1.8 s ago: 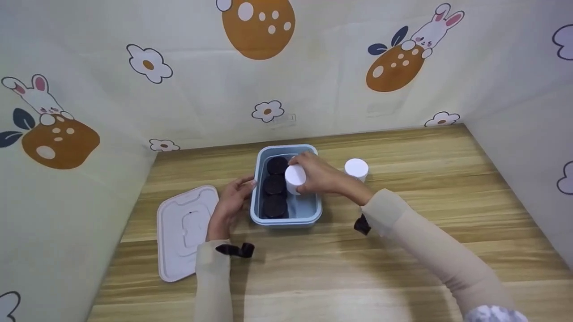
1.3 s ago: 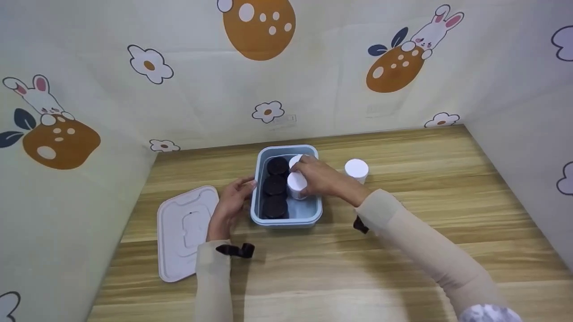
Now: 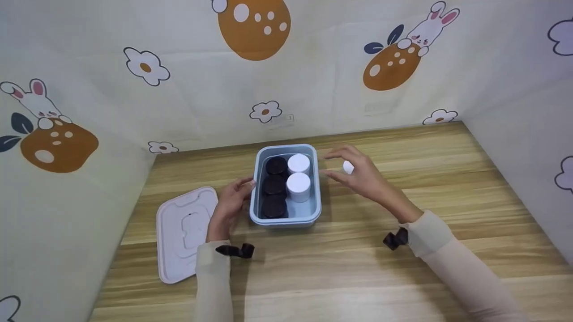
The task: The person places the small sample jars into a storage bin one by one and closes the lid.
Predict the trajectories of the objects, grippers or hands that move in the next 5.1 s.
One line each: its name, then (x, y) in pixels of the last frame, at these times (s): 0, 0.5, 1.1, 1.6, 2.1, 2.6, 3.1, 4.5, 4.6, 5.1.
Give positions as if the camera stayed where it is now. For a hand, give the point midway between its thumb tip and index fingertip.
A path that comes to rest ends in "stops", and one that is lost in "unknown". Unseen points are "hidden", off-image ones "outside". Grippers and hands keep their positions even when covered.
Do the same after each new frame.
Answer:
white cylindrical jar: (351, 168) (351, 168) (351, 168) (354, 171) (355, 169) (349, 163) (333, 169) (300, 202) stops
right hand: (322, 168) (344, 165) (354, 163) (351, 170) (351, 170) (346, 164) (329, 168) (294, 204) stops

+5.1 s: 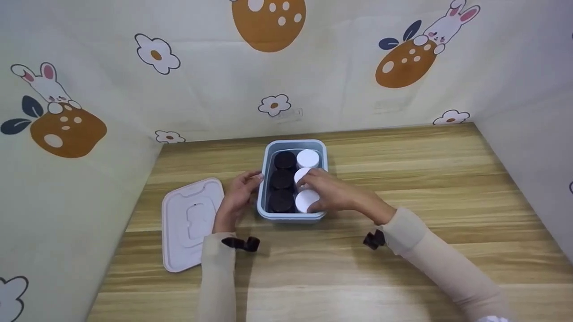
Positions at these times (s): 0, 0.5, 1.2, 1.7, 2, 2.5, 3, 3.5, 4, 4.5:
white plastic bin lid: (196, 222) (196, 222) (196, 222) (196, 222) (196, 222) (196, 223) (201, 216) (200, 212) (207, 204) (224, 210)
left hand: (260, 176) (258, 177) (202, 194) (162, 212) (152, 219) (159, 220) (163, 206) (170, 195) (189, 185) (196, 205)
right hand: (301, 202) (289, 197) (267, 205) (227, 232) (221, 233) (224, 228) (228, 233) (203, 237) (210, 229) (236, 207)

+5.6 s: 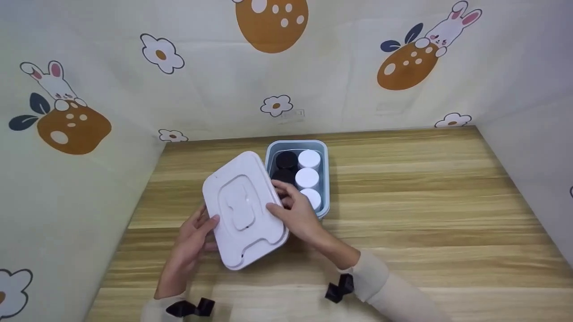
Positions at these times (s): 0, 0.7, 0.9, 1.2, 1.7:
white plastic bin lid: (244, 209) (275, 185) (284, 177) (294, 170) (294, 172)
left hand: (209, 210) (240, 183) (248, 171) (265, 166) (266, 165)
right hand: (265, 196) (302, 179) (311, 173) (320, 169) (319, 170)

